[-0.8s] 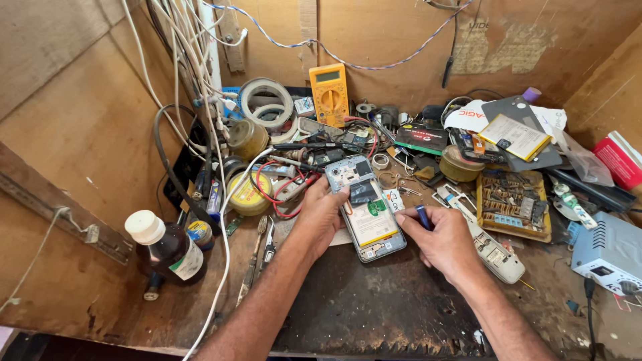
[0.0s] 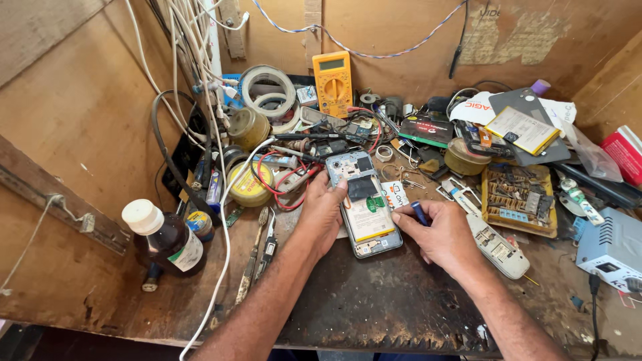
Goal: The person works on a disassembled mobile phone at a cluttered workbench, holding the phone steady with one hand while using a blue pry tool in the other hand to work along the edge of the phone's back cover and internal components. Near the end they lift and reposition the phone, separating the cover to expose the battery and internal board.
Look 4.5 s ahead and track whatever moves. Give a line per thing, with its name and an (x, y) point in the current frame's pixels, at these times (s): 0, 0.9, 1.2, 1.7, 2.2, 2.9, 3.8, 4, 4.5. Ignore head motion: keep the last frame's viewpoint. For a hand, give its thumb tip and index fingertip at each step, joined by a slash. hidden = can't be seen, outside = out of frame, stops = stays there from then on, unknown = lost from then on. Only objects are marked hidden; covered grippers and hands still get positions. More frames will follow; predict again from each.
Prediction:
opened smartphone with exposed battery: (364, 205) (363, 204) (364, 205) (364, 206) (366, 206) (349, 190) (360, 213) (367, 210) (365, 205)
blue precision screwdriver: (421, 216) (425, 218) (426, 216) (421, 220) (419, 219) (420, 223) (431, 230) (432, 231) (462, 206)
left hand: (346, 180)/(349, 166) (340, 178)/(347, 169) (342, 178)/(348, 170) (357, 191)/(351, 174) (359, 192)/(352, 174) (349, 173)/(348, 155) (369, 202)/(360, 170) (378, 201)/(361, 167) (373, 229)/(361, 169)
right hand: (396, 218)/(395, 220) (398, 226)/(396, 225) (401, 214)/(399, 227) (391, 216)/(394, 225) (385, 219)/(394, 223) (398, 199)/(393, 227) (418, 195)/(404, 219) (421, 197)/(407, 219) (464, 179)/(445, 179)

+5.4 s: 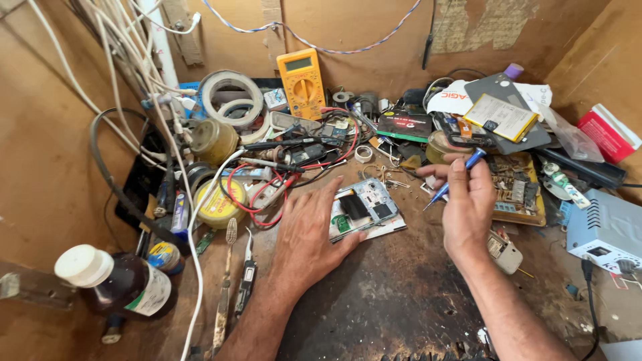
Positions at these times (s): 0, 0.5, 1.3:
blue precision screwdriver: (453, 179) (440, 179) (440, 179)
right hand: (458, 158)/(445, 155) (432, 173)/(429, 175) (431, 175)/(429, 176)

